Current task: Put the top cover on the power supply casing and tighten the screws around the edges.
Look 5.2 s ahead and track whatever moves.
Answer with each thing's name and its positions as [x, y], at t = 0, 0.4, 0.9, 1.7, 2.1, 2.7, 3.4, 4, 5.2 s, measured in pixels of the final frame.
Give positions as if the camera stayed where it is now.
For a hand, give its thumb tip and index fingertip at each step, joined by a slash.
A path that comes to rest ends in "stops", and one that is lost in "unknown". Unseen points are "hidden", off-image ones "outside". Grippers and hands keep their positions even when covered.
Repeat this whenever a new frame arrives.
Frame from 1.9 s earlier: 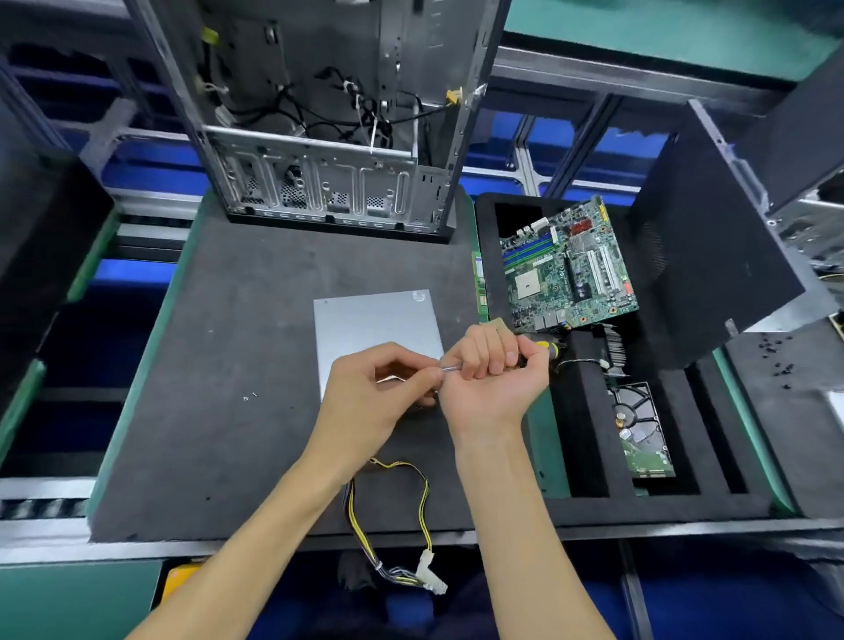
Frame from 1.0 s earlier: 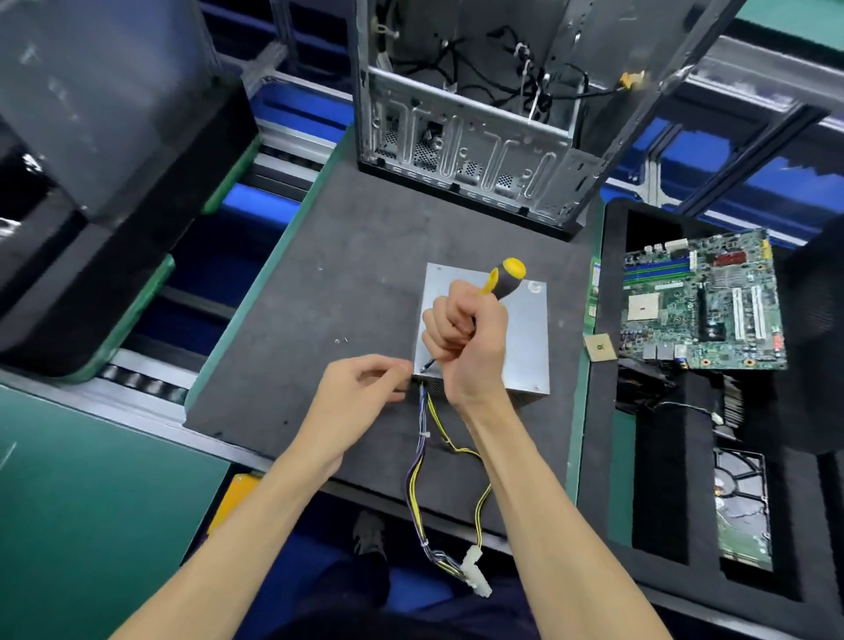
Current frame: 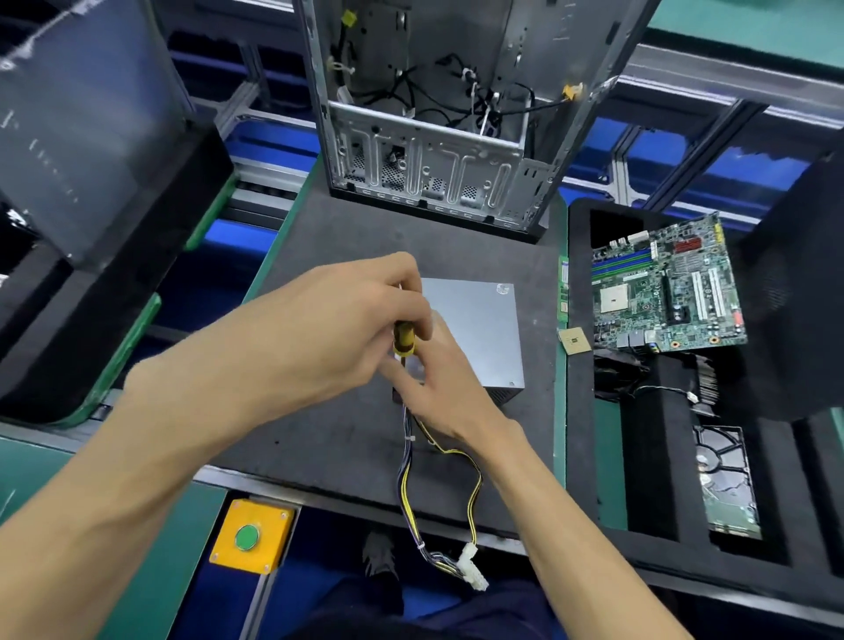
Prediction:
yellow and black screwdriver: [404, 343] [406, 329] [412, 331] [417, 335] [415, 332] [411, 324] [408, 336] [414, 341] [419, 327]
left hand: [390, 326]/[424, 330] [431, 319]/[427, 314] [457, 344]/[435, 308] [431, 327]/[431, 329] [442, 331]/[449, 321] [450, 321]/[445, 303] [451, 292]/[411, 295] [431, 327]/[440, 321] [441, 320]/[437, 301]
right hand: [378, 345]/[379, 350] [393, 353]/[389, 376] [395, 359]/[393, 385] [397, 353]/[404, 389] [396, 353]/[407, 388] [394, 351]/[415, 386] [393, 352]/[412, 387] stops

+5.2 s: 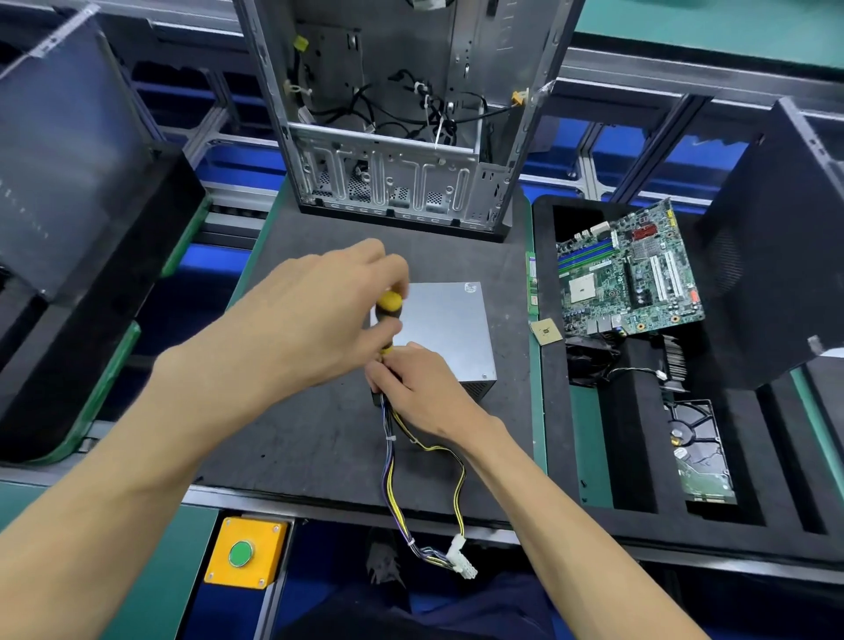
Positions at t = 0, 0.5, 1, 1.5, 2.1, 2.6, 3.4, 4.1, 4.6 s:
yellow and black screwdriver: [386, 330] [386, 329] [381, 332] [376, 345] [381, 337] [368, 330] [396, 318] [407, 314] [400, 325]
left hand: [402, 320]/[397, 302] [403, 310]/[399, 303] [403, 306]/[368, 294] [418, 311]/[345, 315] [430, 299]/[352, 307] [398, 288]/[338, 292] [386, 290]/[378, 307] [380, 382]/[379, 376] [378, 385]/[378, 374]
right hand: [369, 355]/[384, 391] [368, 353]/[387, 387] [366, 352]/[389, 387] [363, 366]/[375, 378] [368, 361]/[385, 365] [368, 361]/[367, 358] [388, 353]/[379, 360] [394, 346]/[385, 354] [386, 356]/[382, 360]

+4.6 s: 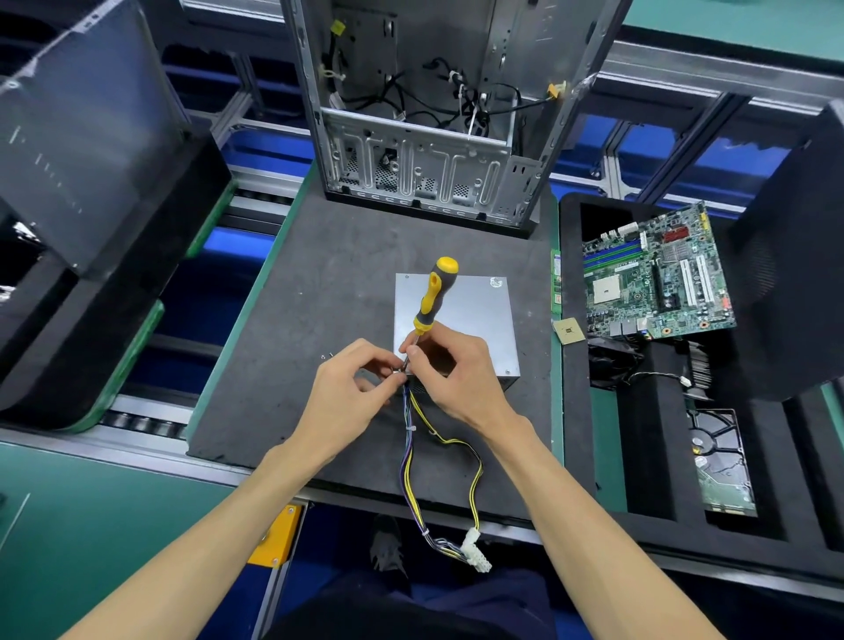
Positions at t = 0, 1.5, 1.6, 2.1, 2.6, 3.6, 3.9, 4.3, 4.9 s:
yellow and black screwdriver: [426, 315] [428, 347] [426, 339] [421, 342] [421, 341] [394, 326] [399, 330] [410, 320] [406, 320]
right hand: [411, 346]/[406, 349] [391, 346]/[419, 358] [393, 342]/[436, 368] [401, 356]/[435, 369] [398, 351]/[431, 373] [383, 358]/[400, 345] [399, 354]/[397, 357] [403, 342]/[397, 351] [387, 348]/[420, 352]

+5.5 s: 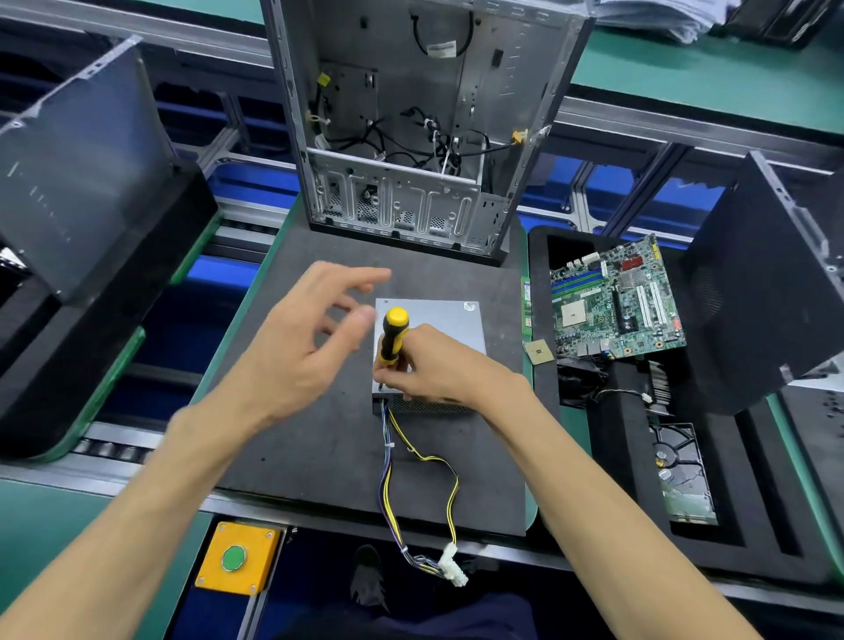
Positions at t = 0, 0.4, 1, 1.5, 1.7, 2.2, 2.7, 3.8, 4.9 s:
left hand: [368, 312]/[388, 278] [418, 331]/[368, 313] [411, 342]/[414, 312] [420, 321]/[390, 302] [387, 325]/[394, 331] [414, 334]/[417, 315] [420, 314]/[357, 310] [420, 310]/[361, 306] [403, 303]/[348, 315]
right hand: [380, 370]/[390, 375] [383, 386]/[380, 377] [378, 384]/[375, 385] [379, 381]/[379, 386] [378, 382]/[375, 384] [377, 379]/[376, 383] [373, 383]/[382, 377] [384, 386]/[387, 387] [372, 386]/[387, 389]

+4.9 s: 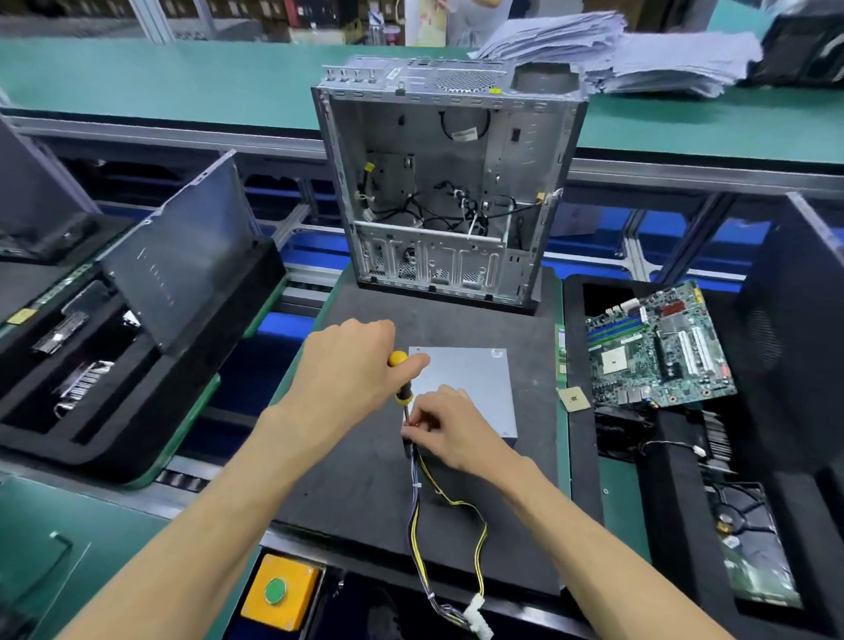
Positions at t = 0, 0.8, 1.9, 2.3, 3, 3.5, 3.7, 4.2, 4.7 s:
yellow and black screwdriver: [404, 389] [403, 394] [395, 395] [403, 396] [408, 395] [410, 397] [391, 402] [400, 399] [400, 400]
left hand: [422, 350]/[373, 360] [409, 371]/[410, 376] [407, 369]/[389, 371] [411, 384]/[403, 382] [416, 384]/[423, 384] [420, 386]/[428, 391] [406, 373]/[385, 371] [423, 384]/[412, 377] [415, 401]/[430, 397]
right hand: [402, 427]/[415, 431] [400, 426]/[421, 429] [395, 424]/[414, 424] [395, 424]/[412, 422] [434, 404]/[409, 405] [418, 393]/[410, 414] [419, 403]/[400, 406] [421, 408]/[401, 407] [410, 410]/[399, 407]

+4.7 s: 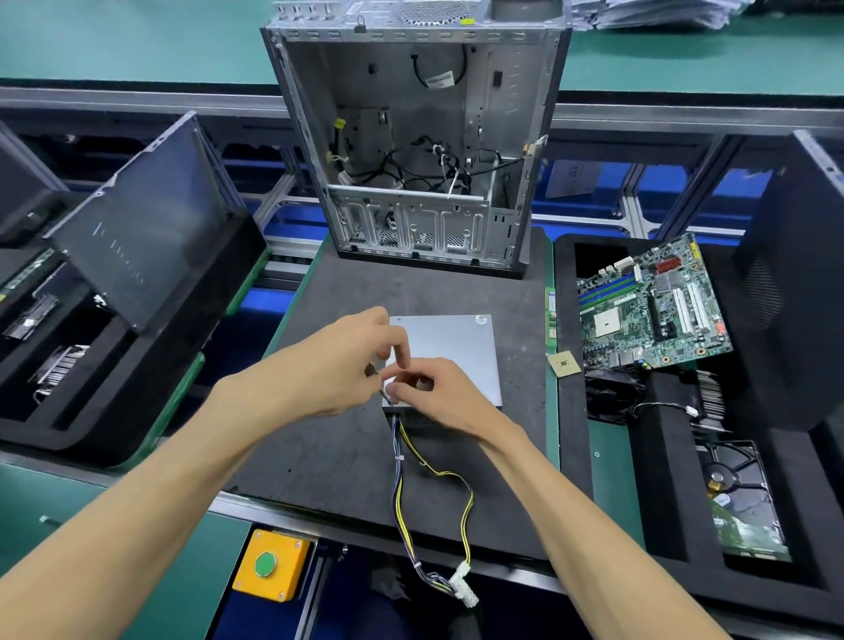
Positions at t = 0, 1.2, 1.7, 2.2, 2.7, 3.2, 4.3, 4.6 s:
yellow and black screwdriver: [374, 372] [372, 369] [374, 370] [374, 371] [376, 370] [378, 371] [435, 352] [604, 387]
left hand: [388, 372]/[405, 367] [394, 356]/[378, 350] [392, 343]/[370, 342] [383, 341]/[377, 343] [386, 340]/[389, 328] [386, 350]/[396, 342] [434, 390]/[421, 384] [509, 392]/[516, 390]
right hand: [388, 382]/[375, 379] [408, 376]/[373, 377] [409, 377]/[376, 379] [412, 374]/[378, 376] [414, 375]/[381, 376] [414, 375]/[381, 375] [431, 354]/[428, 352] [607, 381]/[602, 378]

